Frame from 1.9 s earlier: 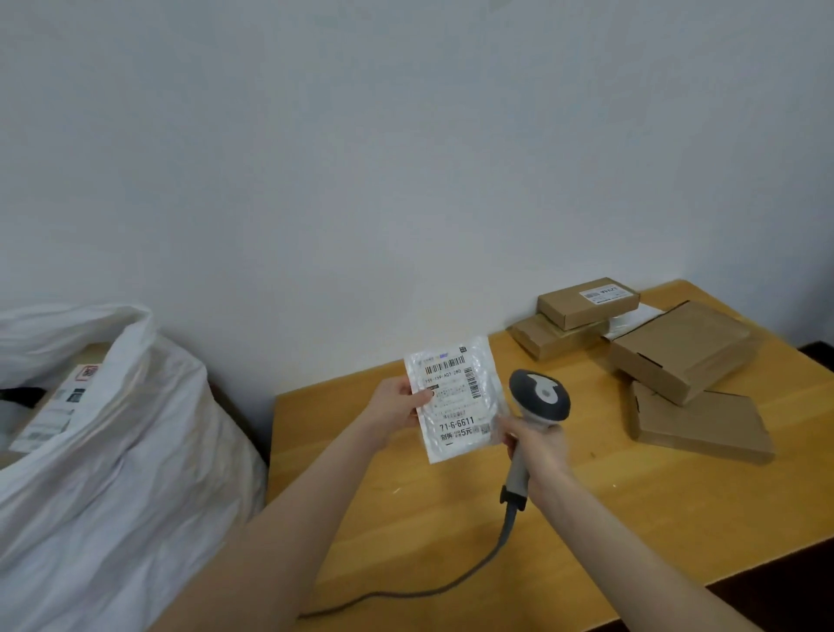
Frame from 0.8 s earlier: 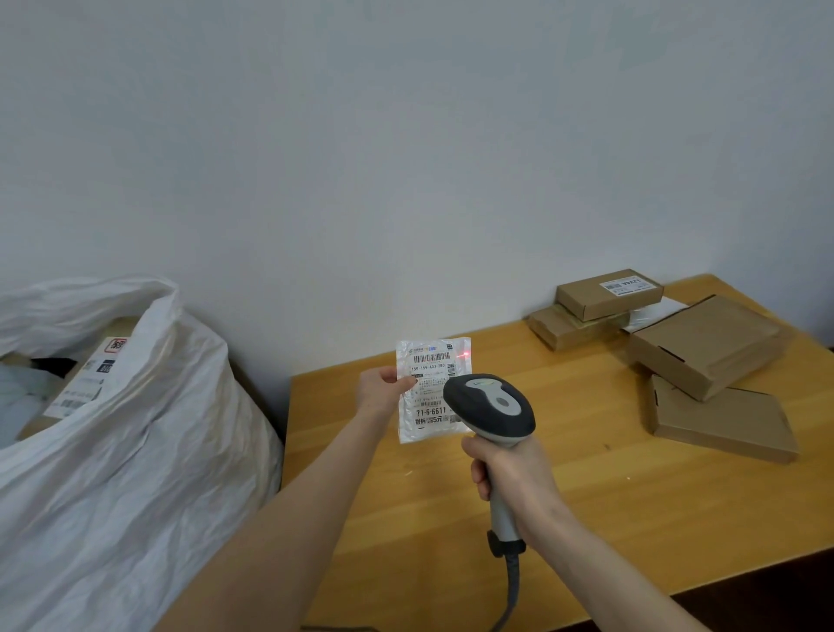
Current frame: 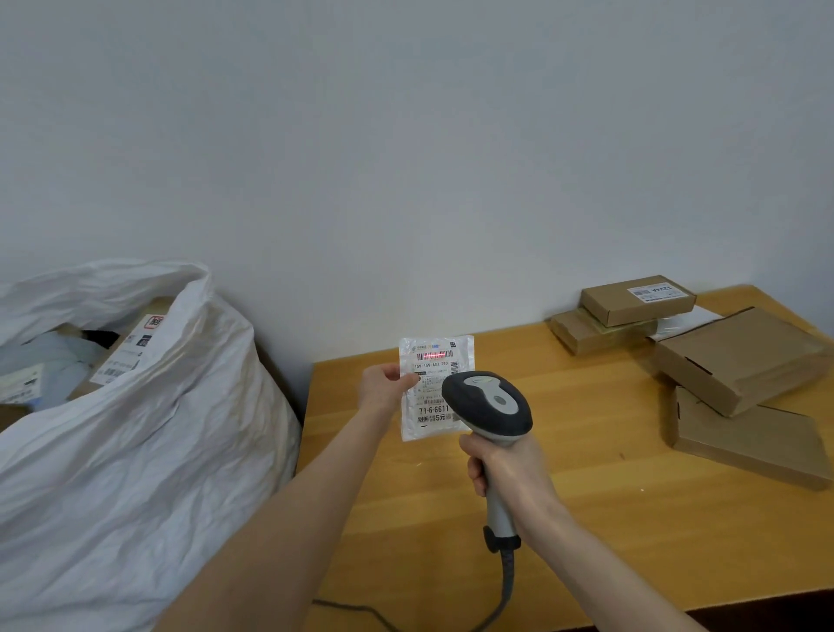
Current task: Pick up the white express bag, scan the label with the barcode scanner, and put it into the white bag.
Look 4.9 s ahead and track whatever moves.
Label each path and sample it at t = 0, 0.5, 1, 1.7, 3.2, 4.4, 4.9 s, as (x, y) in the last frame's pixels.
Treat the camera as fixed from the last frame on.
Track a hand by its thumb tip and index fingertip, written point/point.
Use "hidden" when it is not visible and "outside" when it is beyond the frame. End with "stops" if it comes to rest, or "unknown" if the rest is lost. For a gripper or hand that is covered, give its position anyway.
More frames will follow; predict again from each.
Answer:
grey barcode scanner: (493, 434) (294, 345) (33, 312) (44, 261) (83, 269) (44, 246) outside
white express bag: (434, 387) (219, 339) outside (14, 367) stops
large white sack: (137, 450) (137, 450) (137, 450) (137, 450) outside outside outside
left hand: (417, 375)/(414, 372) (186, 330)/(187, 328) outside (12, 320)/(10, 308) (29, 307)/(24, 319) outside outside
right hand: (461, 447)/(465, 456) (259, 365)/(260, 373) outside outside/(26, 262) (50, 275)/(72, 272) (15, 257)/(30, 250) outside

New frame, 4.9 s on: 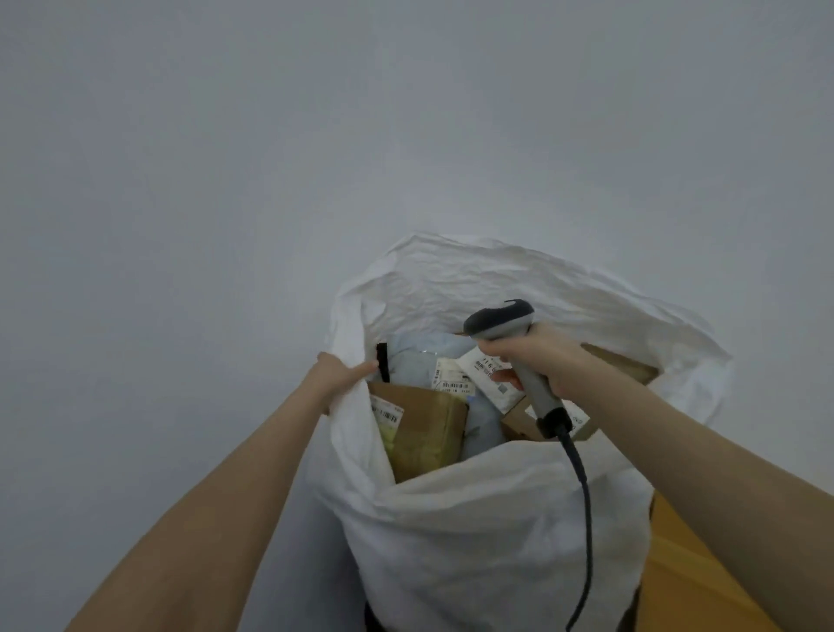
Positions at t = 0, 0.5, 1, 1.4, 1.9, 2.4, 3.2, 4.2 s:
grey barcode scanner: (516, 349) (514, 412) (569, 424) (583, 401) (664, 308) (632, 405) (600, 409) outside
large white sack: (508, 456) (501, 492) (484, 475) (481, 462) (491, 448) (492, 474) (488, 474) (421, 447)
left hand: (377, 365)/(338, 366) (427, 417)/(417, 378) (442, 393)/(436, 388) (454, 401)/(448, 366) (500, 318)/(477, 327) (526, 484)/(514, 492) (467, 435)/(456, 416) (675, 383)/(675, 358)
right hand: (477, 347)/(488, 348) (476, 414)/(488, 413) (525, 429)/(537, 419) (547, 409)/(556, 404) (617, 314)/(618, 302) (586, 400)/(604, 387) (562, 403)/(576, 396) (784, 481)/(795, 499)

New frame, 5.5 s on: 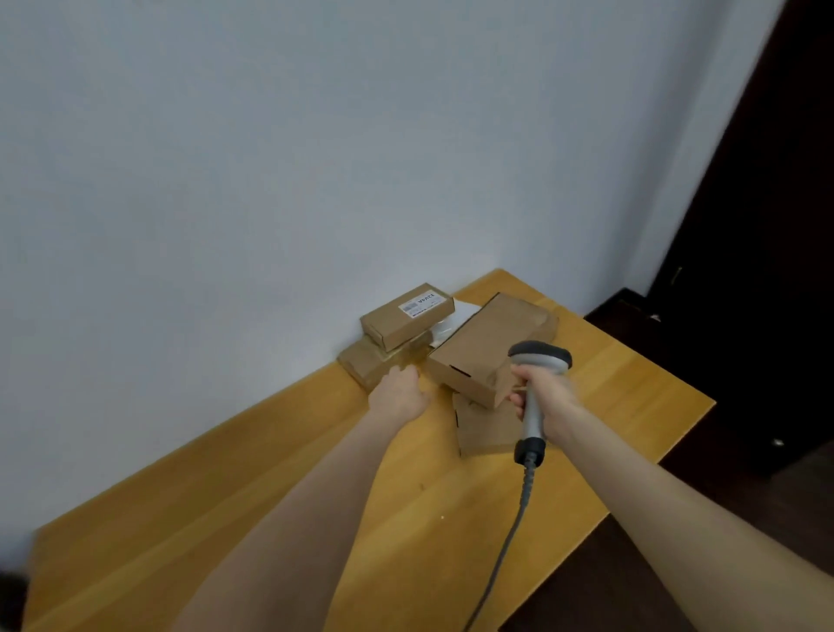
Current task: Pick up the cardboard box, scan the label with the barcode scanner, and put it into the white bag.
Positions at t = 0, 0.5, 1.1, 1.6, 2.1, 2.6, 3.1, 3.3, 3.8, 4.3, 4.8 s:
grey barcode scanner: (536, 387) (531, 345) (539, 337) (526, 361) (493, 374) (475, 390) (476, 389) (464, 381) (415, 414) (371, 543) (350, 580)
large cardboard box: (491, 345) (490, 327) (508, 302) (478, 355) (454, 359) (449, 368) (428, 349) (404, 360) (295, 412) (225, 459) (195, 491)
left hand: (431, 390)/(414, 372) (450, 345)/(420, 362) (469, 334)/(446, 321) (421, 410)/(424, 385) (411, 381)/(380, 369) (405, 374)/(390, 379) (378, 372)/(372, 382) (365, 416)/(360, 411) (274, 473)/(257, 459) (223, 510)/(208, 494) (204, 533)/(189, 528)
right hand: (508, 371)/(511, 381) (511, 336)/(512, 344) (519, 328)/(521, 334) (503, 351)/(505, 357) (470, 369)/(479, 370) (452, 385)/(459, 387) (450, 387)/(457, 385) (436, 382)/(443, 372) (379, 420)/(386, 424) (327, 572)/(339, 580) (304, 613)/(319, 625)

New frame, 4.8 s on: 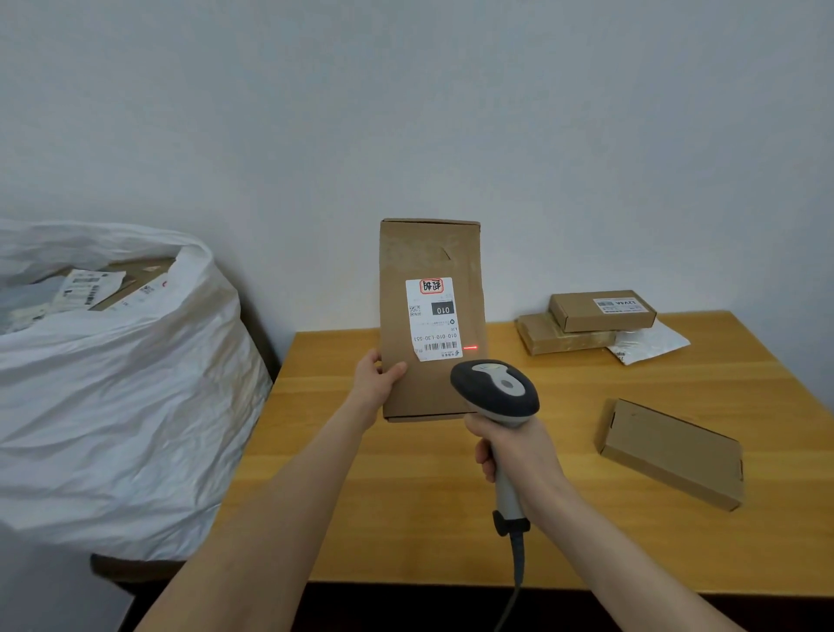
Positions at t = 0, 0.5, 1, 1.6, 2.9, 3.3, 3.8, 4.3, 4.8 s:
grey barcode scanner: (500, 424) (504, 422) (505, 420) (457, 411) (49, 244) (69, 233) (114, 260) (172, 260) (459, 339)
large cardboard box: (431, 319) (431, 318) (435, 318) (412, 313) outside (115, 284) (135, 288) (115, 277) (115, 277)
left hand: (404, 363)/(396, 356) (402, 364)/(398, 355) (404, 364)/(401, 356) (370, 356)/(368, 347) outside (28, 279)/(45, 286) (78, 299)/(99, 275) (100, 225)/(122, 214) (382, 301)/(394, 283)
right hand: (464, 423)/(471, 435) (468, 423)/(478, 441) (471, 424)/(481, 440) (423, 409)/(428, 422) (7, 242)/(20, 250) (36, 228)/(48, 235) (79, 251)/(99, 259) (146, 251)/(157, 258) (438, 323)/(438, 331)

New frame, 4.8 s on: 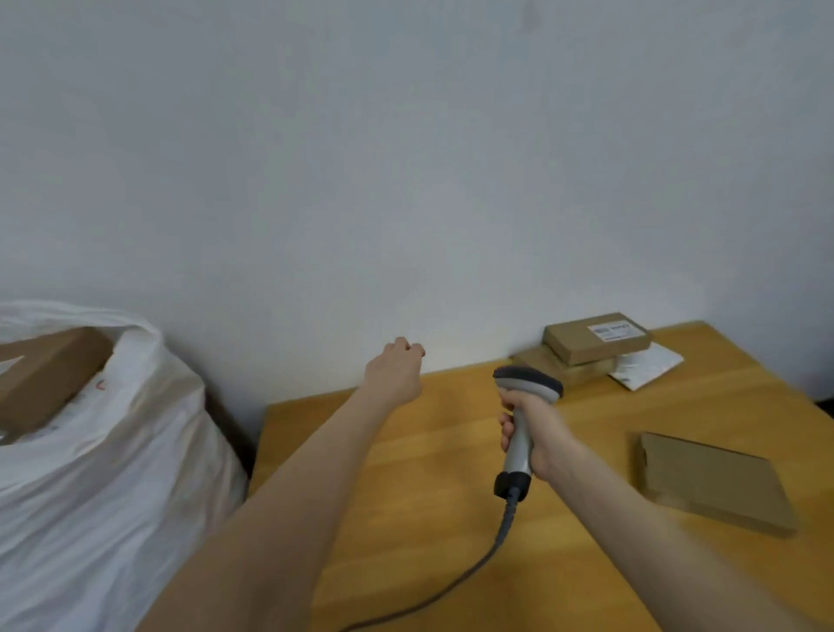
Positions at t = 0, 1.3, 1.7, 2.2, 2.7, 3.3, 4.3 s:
grey barcode scanner: (525, 413) (823, 487) (801, 447) (700, 414) (655, 394) (631, 401) (632, 479)
flat cardboard box: (714, 482) (709, 487) (672, 438) (585, 405) (540, 401) (484, 405) (486, 405)
left hand: (413, 371)/(419, 347) (684, 461)/(655, 456) (617, 389)/(589, 413) (525, 378)/(523, 385) (476, 383)/(443, 379) (470, 435)/(455, 425) (477, 435)/(458, 423)
right hand: (495, 396)/(497, 406) (794, 463)/(795, 475) (771, 421)/(773, 431) (664, 387)/(668, 400) (615, 398)/(630, 393) (598, 393)/(599, 401) (587, 484)/(610, 512)

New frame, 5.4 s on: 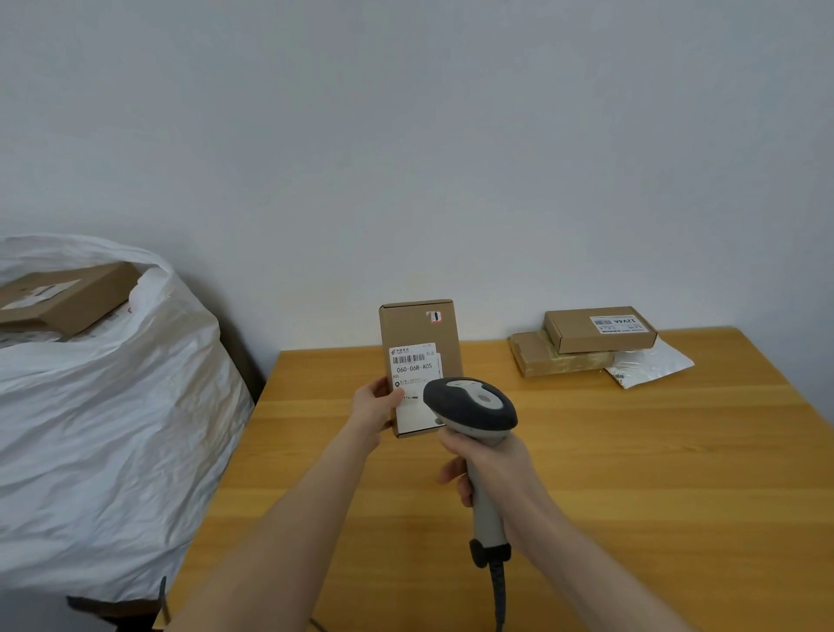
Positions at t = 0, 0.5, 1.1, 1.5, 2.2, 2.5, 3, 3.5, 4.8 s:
grey barcode scanner: (476, 440) (475, 441) (471, 439) (413, 386) (3, 278) outside (42, 295) (229, 341) (641, 353)
flat cardboard box: (421, 366) (418, 369) (409, 371) (353, 351) outside outside outside outside hidden
left hand: (401, 392)/(392, 380) (399, 393)/(390, 383) (389, 396)/(377, 386) (334, 380)/(330, 373) outside outside outside (188, 298)/(200, 273) (572, 331)/(553, 340)
right hand: (436, 431)/(438, 434) (433, 444)/(440, 460) (428, 447)/(438, 461) (376, 391)/(380, 390) outside outside outside/(14, 299) (210, 324)/(215, 333) (621, 339)/(622, 343)

